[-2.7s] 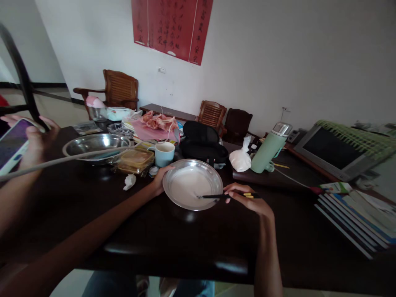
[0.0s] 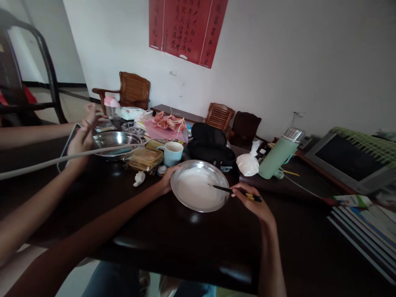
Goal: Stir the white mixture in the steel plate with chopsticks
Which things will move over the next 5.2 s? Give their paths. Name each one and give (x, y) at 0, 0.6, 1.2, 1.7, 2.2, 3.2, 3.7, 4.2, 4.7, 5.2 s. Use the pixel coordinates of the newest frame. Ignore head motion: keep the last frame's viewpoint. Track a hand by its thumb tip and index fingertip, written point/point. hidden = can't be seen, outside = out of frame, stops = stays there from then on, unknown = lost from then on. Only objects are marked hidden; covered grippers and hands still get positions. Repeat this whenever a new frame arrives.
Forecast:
black chopsticks with gold bands: (234, 191) (231, 199) (215, 195) (217, 193) (219, 191) (228, 190) (227, 191) (228, 191) (231, 189) (233, 190)
right hand: (231, 189)/(229, 194) (227, 195)/(225, 201) (216, 195)/(212, 195) (218, 192)/(214, 192) (219, 190)/(215, 190) (226, 191)/(223, 191) (227, 191)/(225, 192) (227, 192)/(229, 195) (230, 185)/(234, 192) (231, 187)/(237, 194)

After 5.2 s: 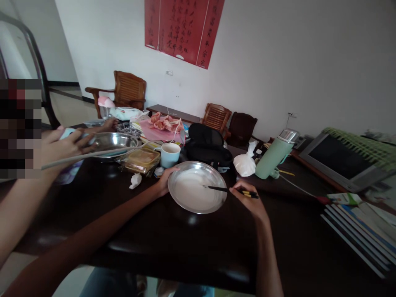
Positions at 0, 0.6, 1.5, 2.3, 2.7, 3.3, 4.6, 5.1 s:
black chopsticks with gold bands: (230, 191) (232, 197) (228, 189) (216, 190) (217, 193) (226, 189) (226, 192) (233, 196)
right hand: (228, 188)/(234, 195) (230, 192)/(238, 199) (228, 189)/(231, 192) (218, 189)/(220, 192) (219, 192)/(223, 195) (223, 188)/(227, 193) (224, 191)/(228, 198) (227, 192)/(232, 197)

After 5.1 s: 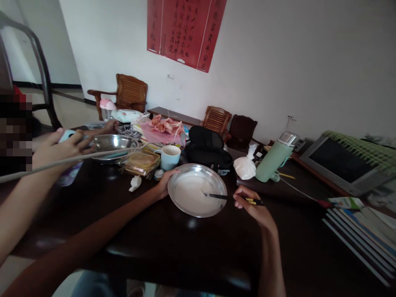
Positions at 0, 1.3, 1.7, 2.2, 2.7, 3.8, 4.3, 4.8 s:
black chopsticks with gold bands: (234, 198) (233, 198) (232, 194) (231, 200) (222, 200) (226, 195) (231, 196) (234, 203)
right hand: (228, 194)/(233, 200) (226, 195)/(230, 201) (227, 192)/(231, 198) (225, 196)/(229, 201) (220, 199)/(224, 203) (224, 194)/(228, 198) (228, 195)/(231, 199) (228, 200)/(231, 205)

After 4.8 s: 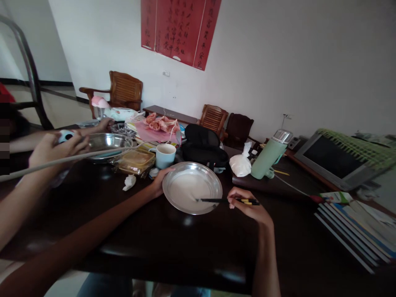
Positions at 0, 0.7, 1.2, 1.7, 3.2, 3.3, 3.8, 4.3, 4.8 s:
black chopsticks with gold bands: (228, 200) (218, 195) (222, 193) (224, 192) (218, 197) (215, 192) (226, 190) (220, 199) (223, 189)
right hand: (222, 198)/(226, 203) (217, 196)/(216, 199) (218, 192)/(220, 198) (220, 186)/(225, 196) (217, 193)/(222, 199) (215, 189)/(219, 195) (220, 187)/(225, 193) (217, 193)/(222, 198) (219, 188)/(223, 193)

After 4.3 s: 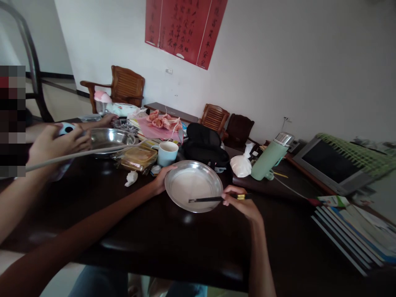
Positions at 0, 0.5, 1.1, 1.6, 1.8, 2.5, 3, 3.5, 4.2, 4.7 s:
black chopsticks with gold bands: (221, 198) (224, 188) (212, 182) (232, 188) (210, 181) (213, 187) (225, 181) (228, 195) (229, 185) (226, 197)
right hand: (219, 192)/(223, 197) (221, 187)/(224, 192) (215, 181)/(219, 186) (221, 181)/(226, 185) (214, 180)/(219, 184) (217, 183)/(221, 187) (218, 180)/(224, 184) (218, 184)/(223, 189) (222, 181)/(229, 188) (221, 188)/(227, 195)

